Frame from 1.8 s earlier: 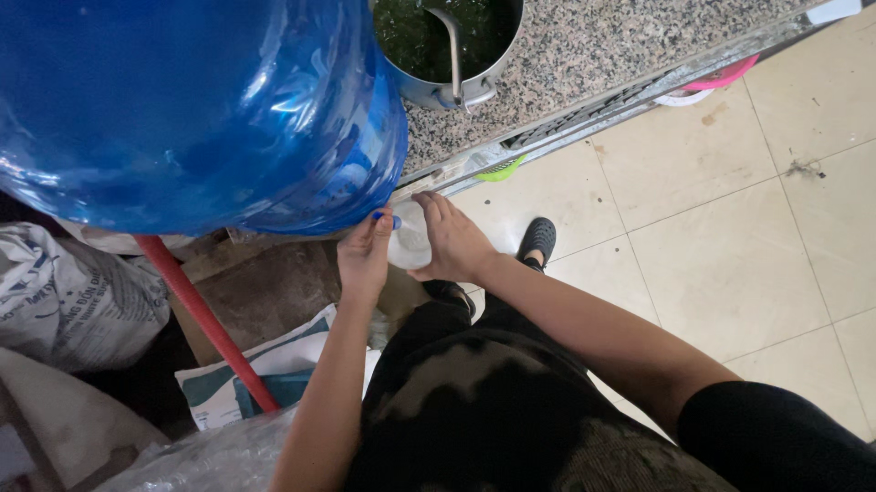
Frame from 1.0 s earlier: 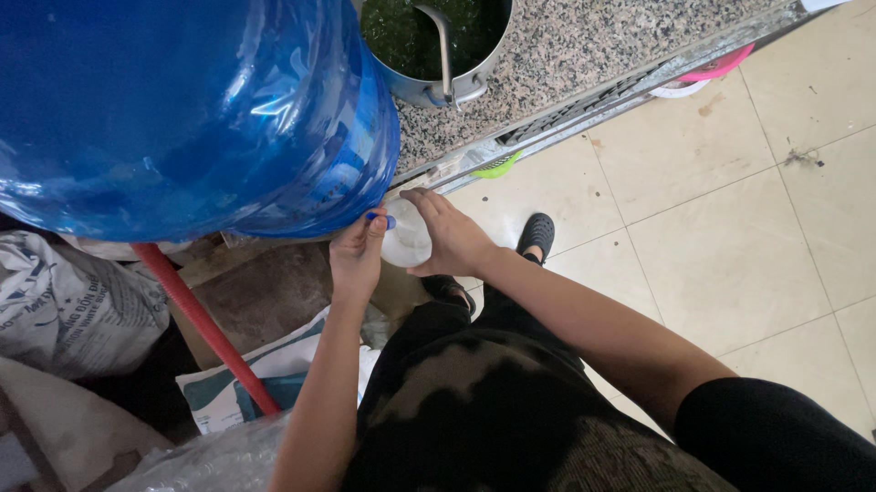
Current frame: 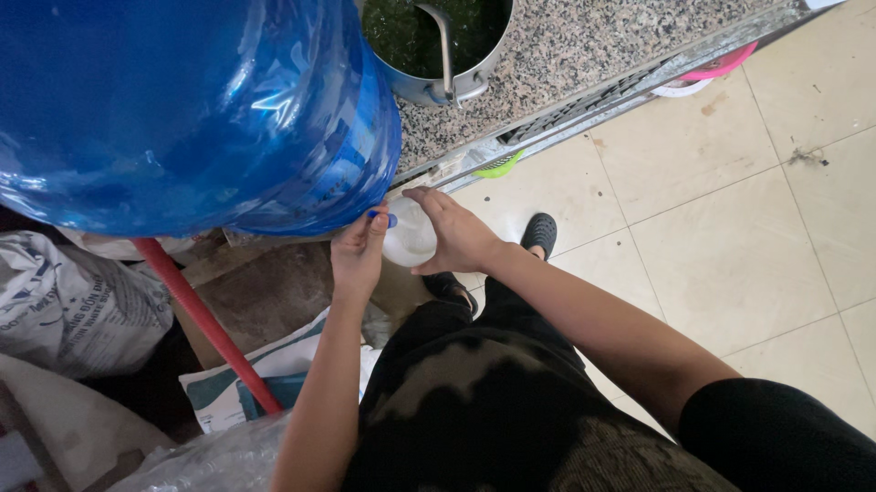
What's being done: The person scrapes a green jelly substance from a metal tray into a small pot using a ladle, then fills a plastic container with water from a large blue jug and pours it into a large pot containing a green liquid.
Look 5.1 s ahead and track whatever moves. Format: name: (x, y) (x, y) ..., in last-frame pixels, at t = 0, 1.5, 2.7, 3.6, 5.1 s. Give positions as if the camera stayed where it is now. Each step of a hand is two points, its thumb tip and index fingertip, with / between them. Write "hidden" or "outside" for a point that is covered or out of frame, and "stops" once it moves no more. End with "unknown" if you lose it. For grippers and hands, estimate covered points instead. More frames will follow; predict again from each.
right hand: (417, 273)/(407, 191) (420, 273)/(408, 192) (413, 263)/(423, 186) (411, 259)/(425, 183) (410, 256)/(427, 180)

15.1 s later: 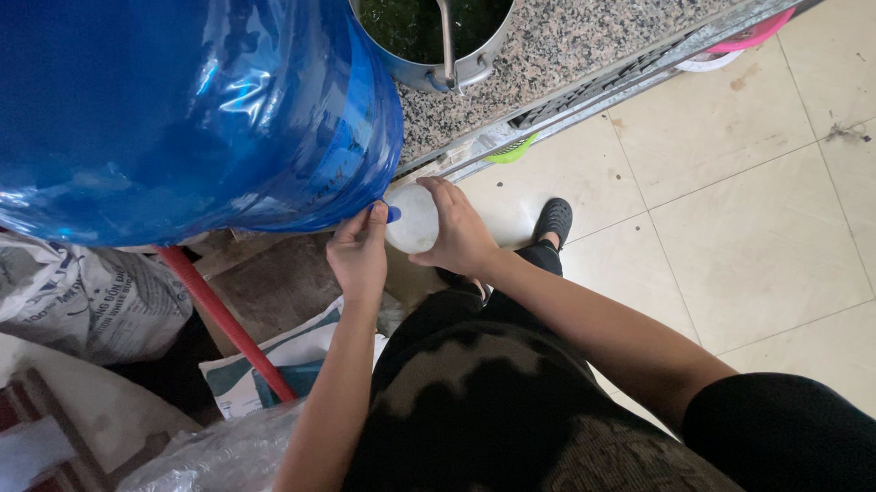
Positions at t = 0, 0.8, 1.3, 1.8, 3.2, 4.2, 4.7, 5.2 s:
translucent plastic container: (413, 220) (414, 219) (414, 218) (414, 220) (422, 222) outside outside outside
left hand: (381, 206)/(379, 203) (382, 208)/(380, 206) (382, 208)/(378, 208) (382, 208)/(380, 211) (390, 249)/(375, 232) (872, 226)/(873, 112) outside outside
right hand: (414, 257)/(422, 180) (412, 254)/(425, 178) (412, 255)/(426, 178) (413, 256)/(426, 180) (420, 260)/(436, 183) outside outside outside

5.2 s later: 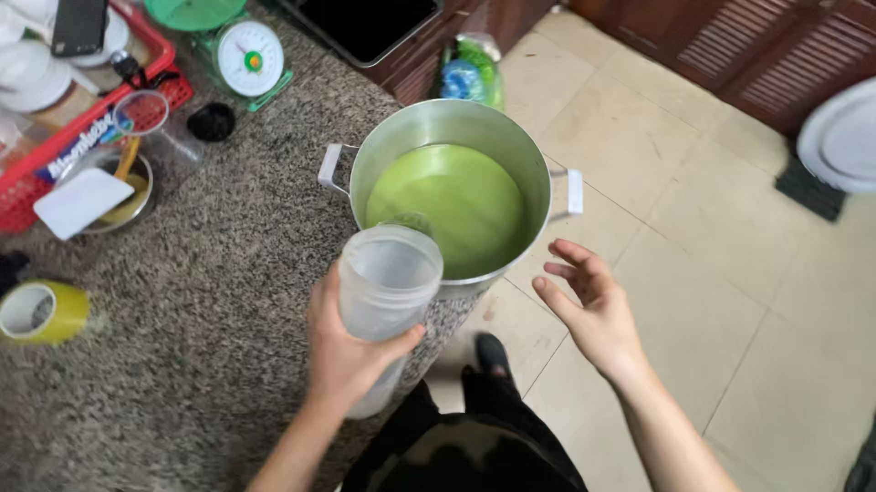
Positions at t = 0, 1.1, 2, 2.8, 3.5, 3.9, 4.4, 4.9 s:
translucent plastic container: (383, 312) (401, 215) (396, 190) outside outside outside outside outside
left hand: (421, 331)/(345, 254) (462, 198)/(380, 142) (432, 150)/(394, 96) outside outside outside outside outside
right hand: (541, 285)/(557, 243) (492, 103)/(491, 94) (490, 103)/(489, 96) outside outside outside outside outside

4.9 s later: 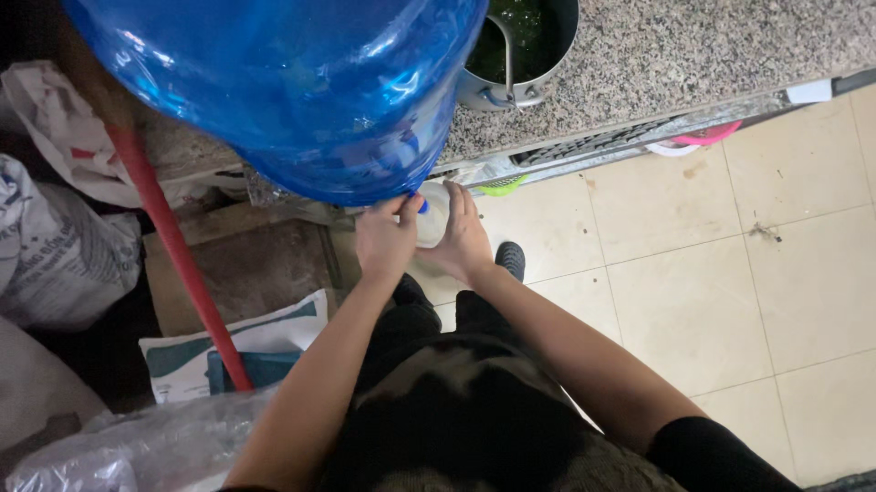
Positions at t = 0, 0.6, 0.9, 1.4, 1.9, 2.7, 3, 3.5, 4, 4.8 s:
right hand: (408, 247)/(452, 178) (412, 248)/(462, 185) (414, 246)/(462, 182) stops

